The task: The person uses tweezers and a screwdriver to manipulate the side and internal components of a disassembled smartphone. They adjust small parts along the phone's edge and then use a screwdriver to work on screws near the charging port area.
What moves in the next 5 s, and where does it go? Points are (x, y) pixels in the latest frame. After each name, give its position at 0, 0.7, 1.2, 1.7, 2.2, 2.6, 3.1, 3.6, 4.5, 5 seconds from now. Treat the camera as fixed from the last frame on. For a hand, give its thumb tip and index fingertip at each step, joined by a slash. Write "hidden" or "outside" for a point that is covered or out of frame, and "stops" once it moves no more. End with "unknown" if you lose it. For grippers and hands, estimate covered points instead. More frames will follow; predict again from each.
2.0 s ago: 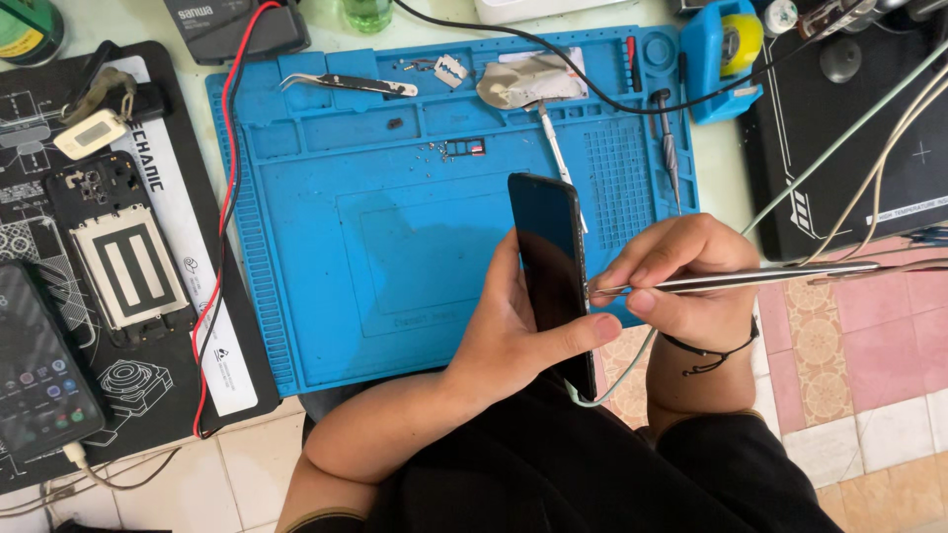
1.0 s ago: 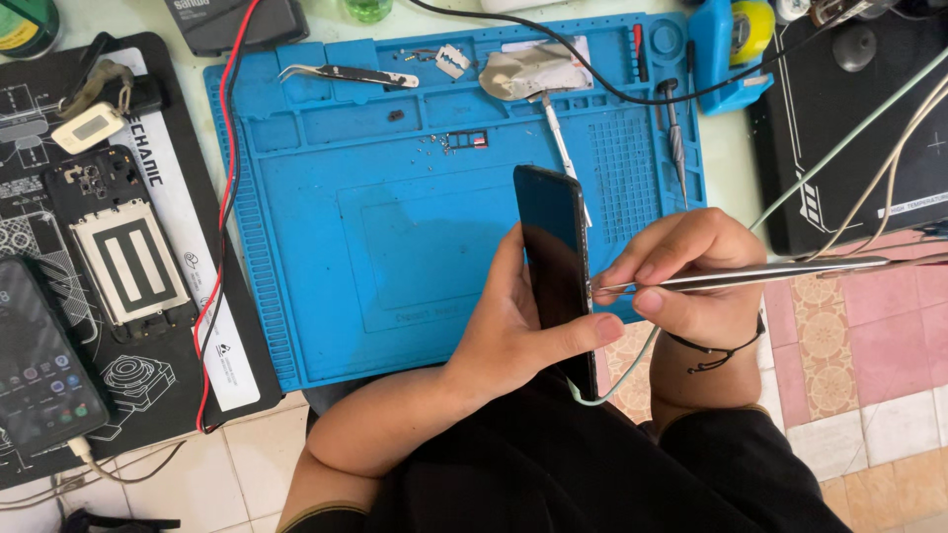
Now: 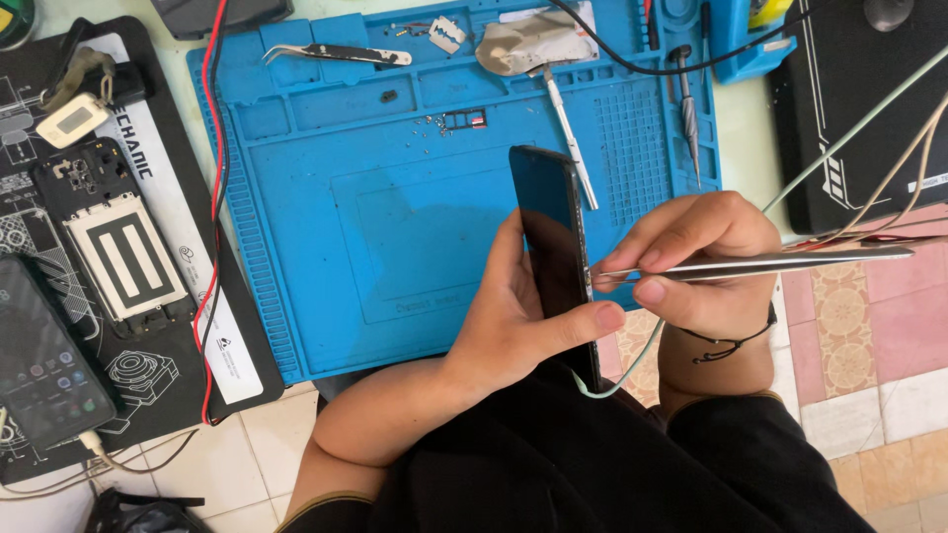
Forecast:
opened black smartphone: (555, 258) (551, 258) (551, 258) (549, 258) (549, 257) (547, 259) (543, 263) (523, 288) (485, 298) (481, 299)
straight silver tweezers: (755, 264) (754, 267) (753, 266) (751, 265) (750, 262) (745, 268) (736, 270) (702, 370) (642, 448) (640, 449)
left hand: (608, 317)/(572, 241) (602, 318)/(565, 248) (602, 314)/(563, 252) (601, 315)/(563, 249) (598, 311)/(563, 237) (592, 316)/(560, 241) (588, 316)/(554, 249) (557, 377)/(553, 217) (507, 428)/(549, 236) (500, 426)/(542, 242)
right hand: (644, 283)/(663, 257) (637, 284)/(657, 257) (634, 281)/(655, 254) (638, 282)/(656, 254) (633, 279)/(656, 249) (628, 283)/(653, 253) (624, 283)/(646, 253) (607, 379)/(608, 334) (550, 454)/(556, 404) (563, 455)/(552, 405)

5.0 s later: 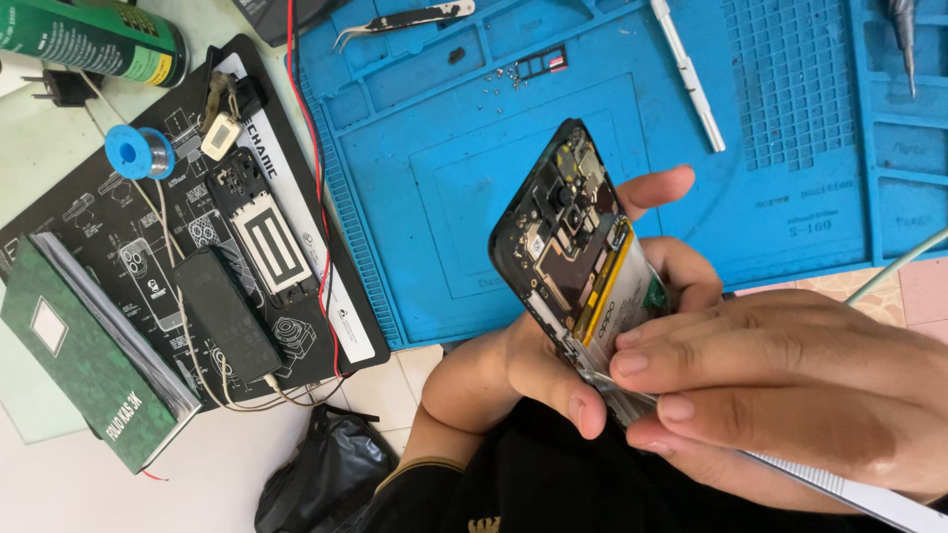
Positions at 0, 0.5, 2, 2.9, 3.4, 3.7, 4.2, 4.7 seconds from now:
straight silver tweezers: (792, 469) (791, 469) (800, 467) (800, 468) (799, 464) (797, 454) (797, 448) (799, 434)
left hand: (587, 419)/(667, 193) (598, 420)/(677, 175) (600, 416)/(657, 201) (604, 417)/(662, 201) (608, 415)/(659, 195) (608, 409)/(657, 192) (607, 408)/(659, 186) (612, 407)/(654, 196)
right hand: (684, 452)/(661, 401) (700, 452)/(659, 405) (658, 441)/(666, 401) (662, 440)/(666, 402) (652, 426)/(672, 395) (646, 420)/(670, 387) (654, 425)/(684, 386) (659, 420)/(689, 378)

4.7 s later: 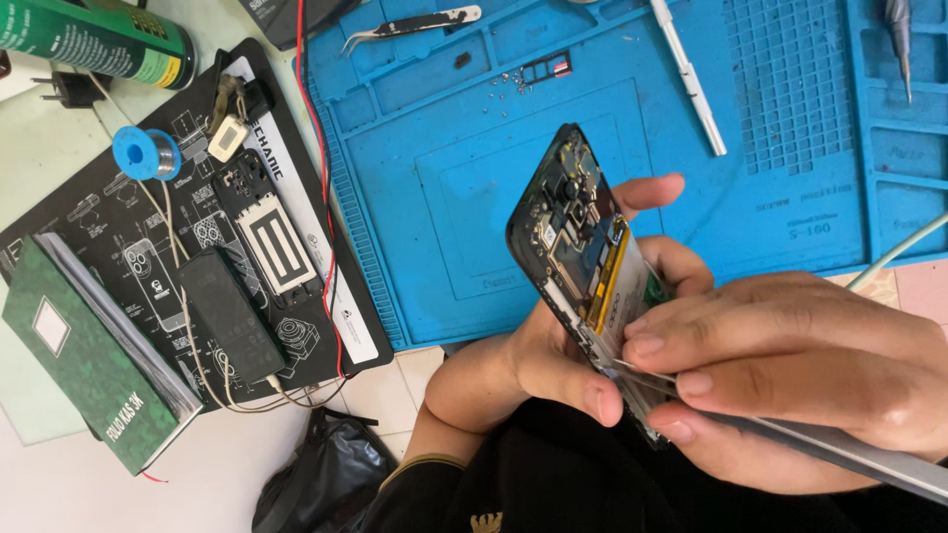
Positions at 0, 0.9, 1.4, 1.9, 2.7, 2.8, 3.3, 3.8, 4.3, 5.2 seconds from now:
opened black smartphone: (590, 272) (590, 273) (598, 272) (614, 278) (634, 267) (637, 266) (642, 269) (645, 270) (645, 272) (632, 268)
straight silver tweezers: (800, 434) (800, 436) (821, 357) (837, 355) (859, 393) (862, 391) (865, 392) (869, 390) (870, 391) (871, 369)
left hand: (615, 407)/(656, 199) (616, 404)/(658, 199) (638, 388)/(634, 184) (658, 392)/(642, 188) (678, 424)/(662, 198) (680, 423)/(666, 202) (685, 426)/(669, 201) (684, 429)/(675, 199) (687, 431)/(674, 200) (680, 386)/(647, 189)
right hand: (661, 420)/(692, 379) (656, 417)/(699, 369) (726, 383)/(717, 331) (741, 376)/(736, 333) (748, 402)/(765, 369) (746, 398)/(763, 364) (738, 394)/(769, 361) (758, 402)/(770, 369) (756, 401)/(769, 366) (806, 387)/(801, 332)

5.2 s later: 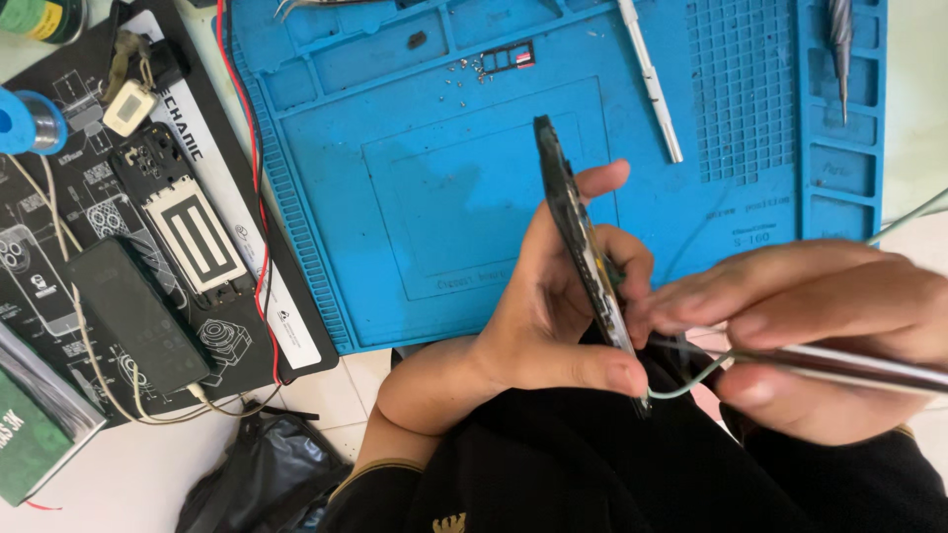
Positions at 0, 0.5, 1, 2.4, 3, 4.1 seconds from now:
opened black smartphone: (590, 261) (562, 240) (561, 238) (514, 220) (470, 217) (551, 184)
straight silver tweezers: (822, 364) (911, 215) outside (900, 161) outside outside
pale green charging cable: (901, 219) (901, 219) (901, 219) (849, 158) (821, 157) (881, 129)
left hand: (635, 381)/(604, 179) (638, 340)/(555, 159) (655, 344)/(545, 156) (577, 267)/(503, 180) (512, 237)/(474, 173) (610, 207)/(526, 153)

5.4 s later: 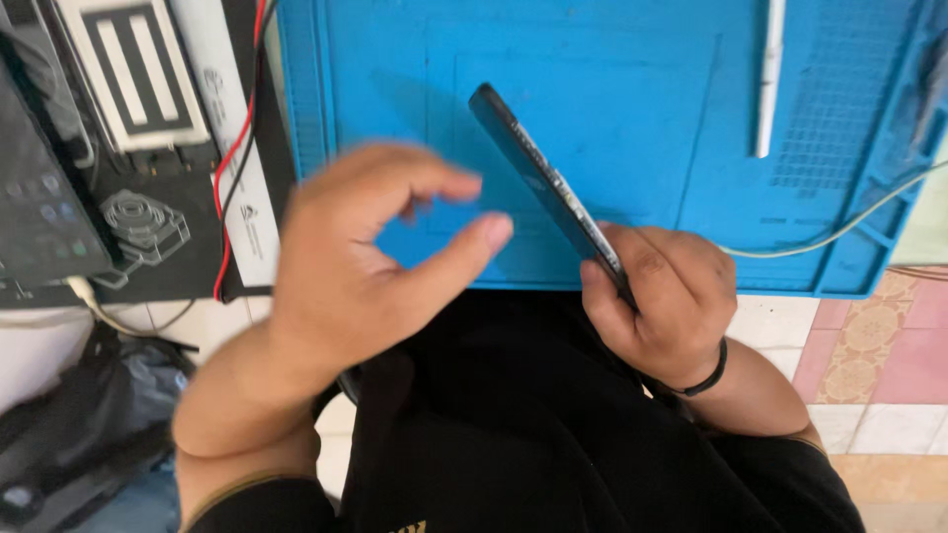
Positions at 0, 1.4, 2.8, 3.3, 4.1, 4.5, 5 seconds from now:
opened black smartphone: (557, 200) (563, 214) (572, 229) (567, 251) (569, 261) (577, 271) (580, 274)
pale green charging cable: (829, 237) outside hidden hidden hidden hidden hidden
left hand: (500, 233)/(479, 200) (517, 159)/(518, 143) (551, 201)/(548, 189) (551, 252)/(544, 218) (551, 265)/(547, 234) (561, 270)/(557, 243) (563, 274)/(558, 249)
right hand: (590, 252)/(607, 230) (750, 264)/(753, 240) (586, 288)/(595, 255) (586, 311)/(580, 282) (584, 325)/(577, 297) (601, 330)/(587, 302) (603, 334)/(590, 308)

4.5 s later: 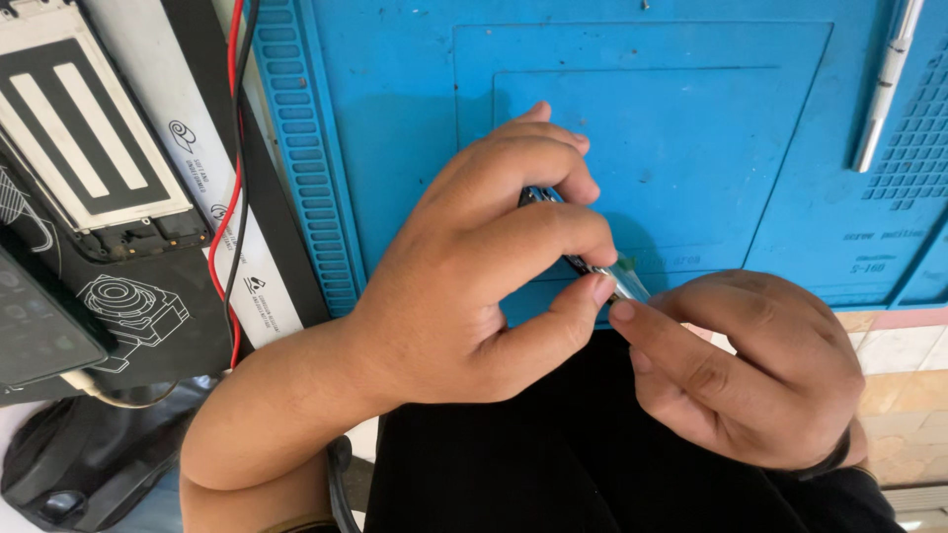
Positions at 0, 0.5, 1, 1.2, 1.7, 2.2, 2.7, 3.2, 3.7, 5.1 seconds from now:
left hand: (600, 290)/(597, 265) (602, 295)/(598, 271) (601, 300)/(593, 266) (601, 302)/(587, 266) (589, 296)/(573, 268) (578, 299)/(581, 262) (587, 308)/(586, 270) (591, 307)/(580, 283) (588, 295)/(583, 275) (604, 296)/(608, 271)
right hand: (635, 334)/(623, 312) (637, 337)/(626, 317) (622, 340)/(625, 323) (617, 337)/(619, 322) (601, 344)/(607, 323) (611, 344)/(616, 317) (622, 345)/(634, 299) (617, 343)/(626, 302) (617, 337)/(623, 303) (645, 337)/(637, 314)

